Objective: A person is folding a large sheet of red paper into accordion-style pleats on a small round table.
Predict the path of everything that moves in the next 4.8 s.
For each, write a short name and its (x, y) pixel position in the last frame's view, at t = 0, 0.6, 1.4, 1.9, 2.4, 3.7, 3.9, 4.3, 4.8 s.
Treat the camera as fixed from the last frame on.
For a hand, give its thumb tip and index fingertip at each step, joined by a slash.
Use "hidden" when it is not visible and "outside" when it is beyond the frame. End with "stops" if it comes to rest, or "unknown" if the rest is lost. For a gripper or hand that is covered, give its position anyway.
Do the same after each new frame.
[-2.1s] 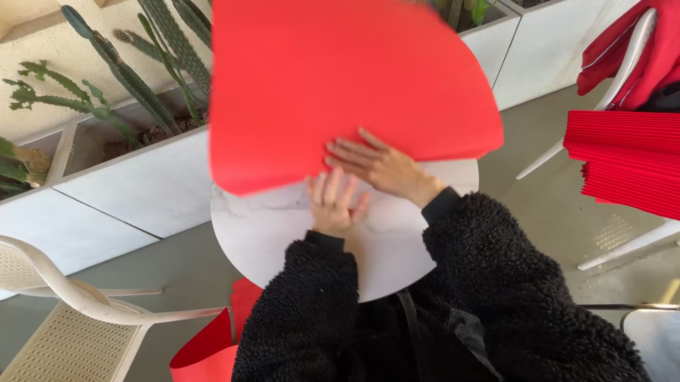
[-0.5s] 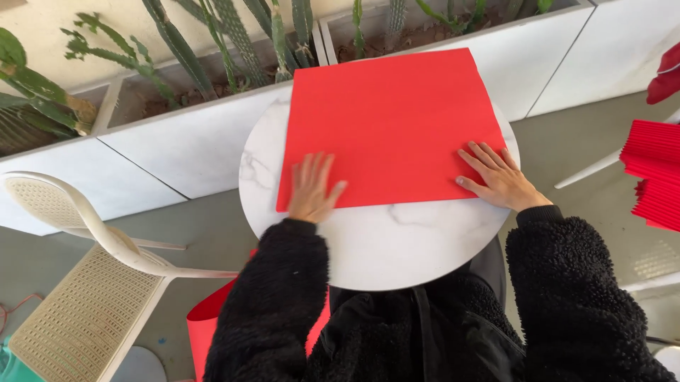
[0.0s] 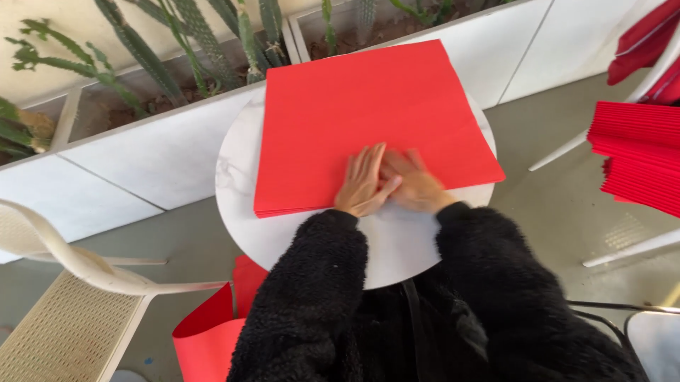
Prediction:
left hand: (401, 182)/(384, 146) (342, 197)/(334, 177) (349, 195)/(340, 189) (337, 206)/(311, 201) (335, 194)/(316, 182) (323, 168)/(303, 159) (350, 159)/(332, 152) (339, 163)/(324, 153) (375, 157)/(356, 147)
right hand: (386, 185)/(373, 168) (432, 171)/(430, 149) (407, 192)/(414, 177) (419, 194)/(436, 184) (423, 186)/(437, 169) (449, 151)/(451, 133) (407, 158)/(427, 136) (404, 160)/(405, 139) (438, 151)/(449, 129)

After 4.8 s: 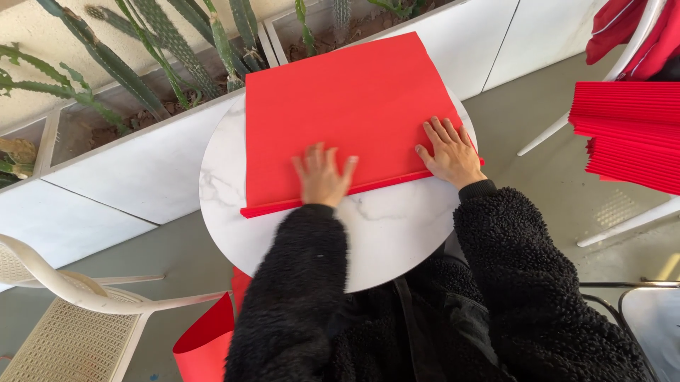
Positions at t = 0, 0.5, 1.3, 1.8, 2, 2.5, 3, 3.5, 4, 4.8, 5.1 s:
large red paper sheet: (348, 119) (348, 118) (340, 121) (341, 121) (340, 117) (349, 103) (392, 11) (322, 142) (325, 118) (333, 134) (334, 130)
left hand: (353, 159)/(334, 150) (356, 148)/(341, 139) (284, 163)/(277, 166) (337, 199)/(322, 180) (341, 190)/(323, 184) (370, 157)/(355, 151) (384, 184)/(370, 158) (338, 172)/(323, 164) (343, 196)/(330, 175) (378, 188)/(358, 162) (444, 191)/(436, 152)
right hand: (416, 147)/(426, 124) (418, 147)/(425, 126) (297, 176)/(294, 160) (421, 134)/(422, 129) (417, 140)/(421, 139) (365, 142)/(373, 131) (382, 58)/(381, 18) (360, 197)/(339, 188) (354, 215)/(347, 187) (414, 173)/(413, 150) (419, 177)/(418, 156)

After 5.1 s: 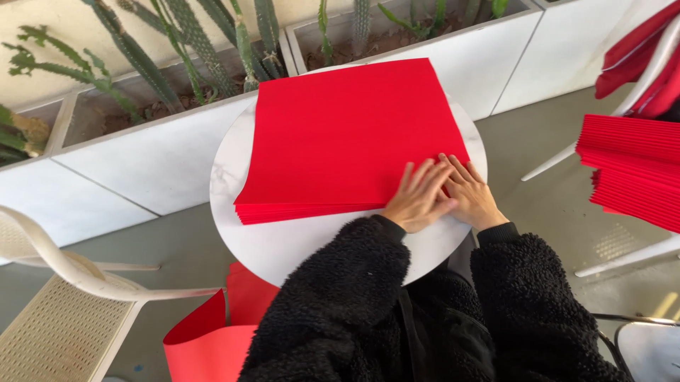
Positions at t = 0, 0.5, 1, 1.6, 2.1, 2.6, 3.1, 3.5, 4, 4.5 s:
left hand: (456, 204)/(452, 166) (319, 211)/(313, 189) (329, 208)/(322, 203) (335, 212)/(308, 210) (388, 190)/(368, 199) (377, 182)/(367, 169) (302, 183)/(289, 169) (415, 173)/(399, 158) (304, 173)/(295, 174) (299, 182)/(288, 174)
right hand: (431, 189)/(432, 168) (423, 190)/(425, 160) (398, 206)/(406, 193) (401, 201)/(418, 194) (400, 199)/(418, 190) (398, 179)/(402, 155) (398, 176)/(402, 156) (405, 177)/(403, 156) (401, 175)/(404, 155) (292, 208)/(299, 175)

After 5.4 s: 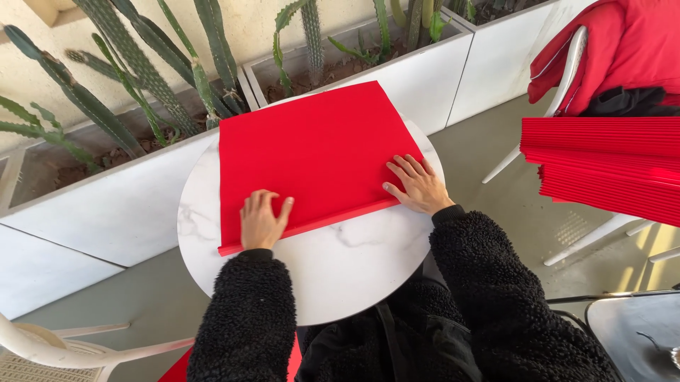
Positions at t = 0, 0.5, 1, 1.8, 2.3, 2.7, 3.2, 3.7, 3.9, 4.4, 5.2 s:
large red paper sheet: (317, 161) (316, 160) (316, 161) (317, 152) (318, 109) (300, 103) (317, 165) (327, 156) stops
left hand: (290, 201)/(276, 199) (379, 191)/(369, 180) (334, 226)/(322, 215) (313, 203)/(313, 191) (374, 195)/(354, 168) (343, 205)/(329, 184) (323, 214)/(315, 196) (367, 200)/(350, 178) (430, 209)/(419, 171) (265, 220)/(245, 205) (307, 203)/(295, 185)
right hand: (384, 186)/(387, 166) (384, 186)/(388, 166) (387, 184)/(388, 178) (346, 206)/(345, 198) (359, 123)/(365, 98) (332, 180)/(321, 172) (311, 244)/(311, 200) (401, 191)/(404, 168) (404, 194)/(404, 171) (400, 189)/(402, 170) (365, 201)/(358, 185)

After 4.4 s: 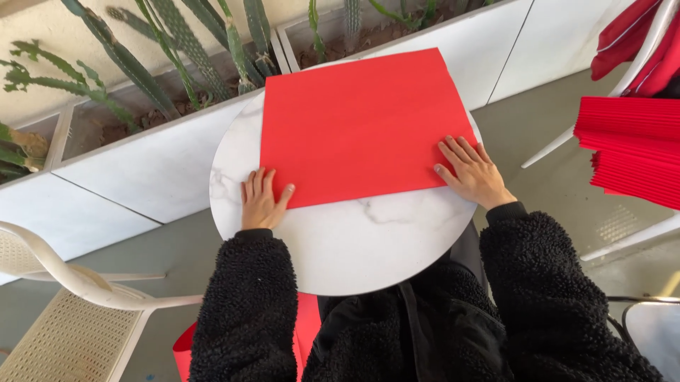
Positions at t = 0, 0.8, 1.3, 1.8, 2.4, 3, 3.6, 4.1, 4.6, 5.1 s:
large red paper sheet: (363, 127) (362, 128) (360, 127) (357, 128) (349, 134) (350, 126) (354, 125) (381, 120) (366, 122) (362, 121)
left hand: (294, 188)/(275, 172) (337, 174)/(326, 154) (329, 205)/(317, 198) (330, 206)/(313, 200) (385, 196)/(368, 190) (386, 179)/(368, 154) (300, 172)/(282, 157) (356, 172)/(345, 152) (380, 169)/(372, 150) (379, 170)/(374, 165)
right hand: (436, 167)/(440, 145) (397, 176)/(392, 159) (420, 189)/(422, 183) (413, 188)/(417, 179) (400, 193)/(409, 185) (390, 184)/(386, 160) (402, 168)/(397, 152) (372, 175)/(371, 153) (395, 163)/(395, 143) (377, 175)/(389, 170)

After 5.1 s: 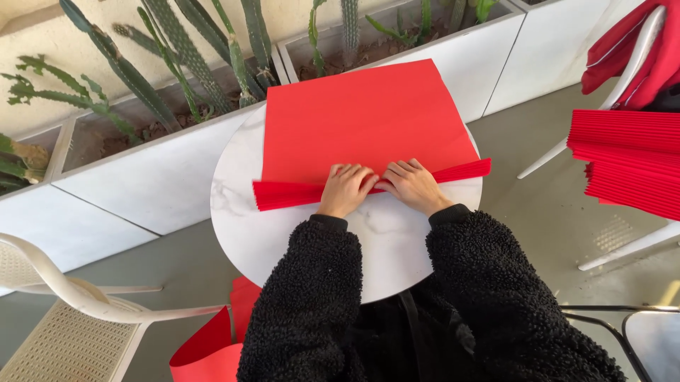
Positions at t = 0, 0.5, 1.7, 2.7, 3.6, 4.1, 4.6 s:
large red paper sheet: (361, 132) (365, 127) (352, 134) (325, 82) (345, 151) stops
left hand: (378, 179)/(373, 174) (367, 192)/(373, 168) (307, 198)/(303, 190) (393, 202)/(387, 181) (355, 202)/(351, 179) (359, 198)/(355, 178) (359, 198)/(351, 178)
right hand: (375, 185)/(388, 180) (380, 178)/(389, 174) (442, 160)/(441, 146) (383, 164)/(366, 155) (338, 223)/(340, 185) (362, 209)/(365, 177) (428, 193)/(432, 160)

